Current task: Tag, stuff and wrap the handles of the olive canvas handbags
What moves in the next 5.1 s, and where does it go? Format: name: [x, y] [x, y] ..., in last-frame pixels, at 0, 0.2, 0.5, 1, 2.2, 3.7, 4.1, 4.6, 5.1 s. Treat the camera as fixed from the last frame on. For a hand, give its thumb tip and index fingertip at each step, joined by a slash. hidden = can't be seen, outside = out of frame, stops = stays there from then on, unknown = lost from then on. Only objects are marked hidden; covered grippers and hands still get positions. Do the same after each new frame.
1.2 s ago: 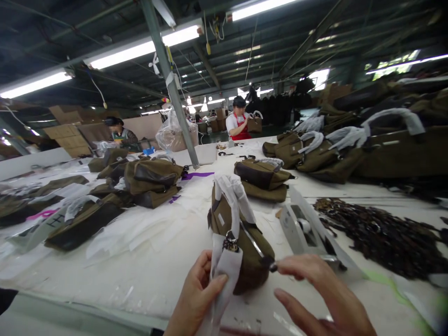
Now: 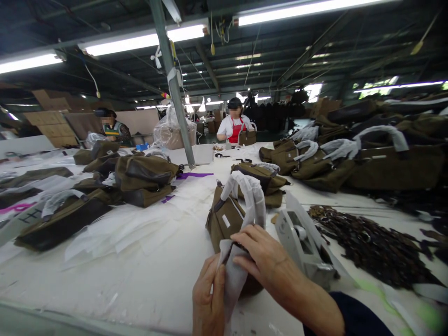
white protective wrapping sleeve: [231, 273] [229, 271] [228, 275] [231, 274] [236, 284] [237, 280] [237, 280] [239, 291] [235, 298]
left hand: [222, 269]/[228, 256] [222, 259]/[227, 247] [231, 266]/[232, 249] [232, 264]/[229, 249] [228, 277]/[228, 254] [228, 275]/[234, 263] [227, 280]/[239, 266] [230, 284]/[238, 270] [238, 270]/[239, 273]
right hand: [239, 258]/[232, 244] [236, 262]/[231, 253] [233, 254]/[231, 255] [249, 270]/[254, 262] [235, 262]/[229, 269] [236, 265]/[235, 279] [244, 262]/[236, 280] [242, 256]/[239, 276] [241, 257]/[240, 277]

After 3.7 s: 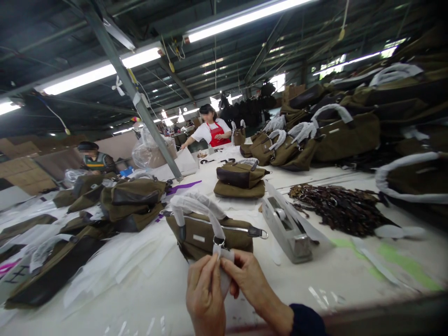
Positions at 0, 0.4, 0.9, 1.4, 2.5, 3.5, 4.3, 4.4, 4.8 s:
white protective wrapping sleeve: [223, 269] [223, 269] [225, 277] [223, 284] [228, 279] [223, 278] [214, 278] [214, 277] [201, 271]
left hand: [215, 267]/[218, 255] [217, 272]/[223, 257] [217, 274]/[222, 261] [222, 260]/[226, 263] [227, 260]/[230, 250] [213, 265]/[214, 254] [210, 255]/[213, 251] [210, 253]/[214, 247] [214, 240]/[219, 240]
right hand: [219, 256]/[224, 269] [223, 251]/[223, 269] [221, 247]/[225, 266] [222, 248]/[227, 266] [227, 248]/[239, 262] [220, 258]/[231, 267] [221, 257]/[232, 269] [230, 250]/[236, 252] [245, 237]/[246, 228]

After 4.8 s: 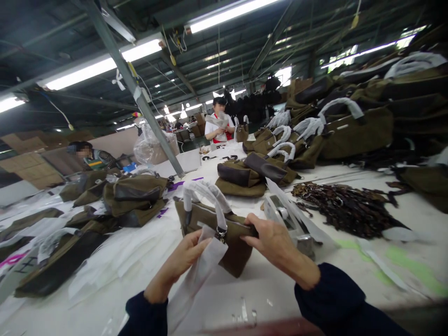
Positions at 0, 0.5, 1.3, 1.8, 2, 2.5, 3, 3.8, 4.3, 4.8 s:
olive canvas handbag: [217, 238] [216, 255] [233, 256] [222, 237] stops
white protective wrapping sleeve: [199, 271] [200, 264] [227, 265] [229, 267] [231, 267] [231, 274] [234, 275] [228, 271] [223, 270] [221, 254]
left hand: [213, 239]/[219, 239] [227, 250]/[221, 249] [243, 257]/[243, 254] [242, 251]/[240, 255] [246, 247]/[239, 257] [241, 261]/[241, 268] [237, 262]/[239, 269] [224, 263]/[229, 261] [219, 264]/[225, 262] [221, 253]/[225, 247]
right hand: [245, 237]/[246, 228] [236, 282]/[232, 279] [254, 274]/[257, 274] [251, 269]/[257, 273] [249, 268]/[255, 272] [244, 273]/[249, 271] [239, 272]/[239, 259] [236, 267]/[240, 266] [234, 263]/[233, 264] [232, 249]/[233, 254]

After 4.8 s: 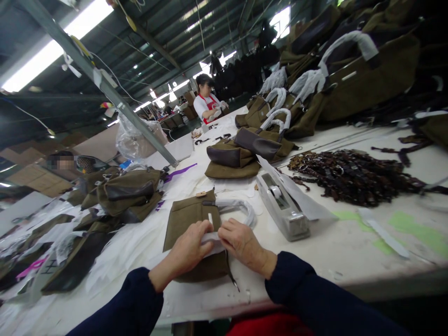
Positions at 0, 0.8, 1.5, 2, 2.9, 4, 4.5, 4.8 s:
white protective wrapping sleeve: [209, 245] [210, 244] [200, 253] [200, 251] [201, 253] [199, 253] [194, 256] [193, 257]
left hand: [208, 244]/[212, 237] [206, 245]/[211, 244] [202, 250]/[205, 244] [205, 244]/[203, 234] stops
right hand: [220, 238]/[222, 242] [220, 246]/[220, 248] [221, 256]/[209, 252] [226, 237]/[226, 236] [314, 199]/[310, 203] [304, 230]/[308, 240] [232, 243]/[236, 250] [209, 238]/[214, 246]

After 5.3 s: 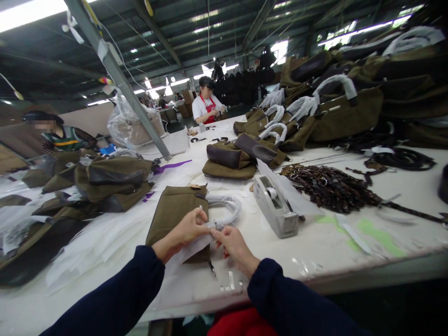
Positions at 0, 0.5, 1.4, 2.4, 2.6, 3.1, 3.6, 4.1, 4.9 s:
olive canvas handbag: [178, 220] [178, 220] [178, 220] [175, 224] [184, 228] [205, 235] [195, 241] [192, 243] [190, 248]
white protective wrapping sleeve: [193, 246] [194, 243] [191, 242] [187, 253] [164, 262] [190, 276] [225, 257] [220, 264] [222, 254]
left hand: [213, 231]/[206, 221] [209, 228]/[205, 218] [207, 223]/[202, 215] [156, 219]/[156, 217] [155, 219]/[158, 220] [161, 186]/[159, 177] [150, 209]/[146, 207] [154, 225]/[160, 222] [139, 247]/[143, 253]
right hand: [212, 229]/[221, 238] [222, 235]/[216, 225] [217, 240]/[210, 219] [200, 196]/[207, 198] [171, 186]/[184, 187] [185, 196]/[189, 194] [199, 205]/[202, 194] [191, 203]/[189, 206] [203, 200]/[220, 211]

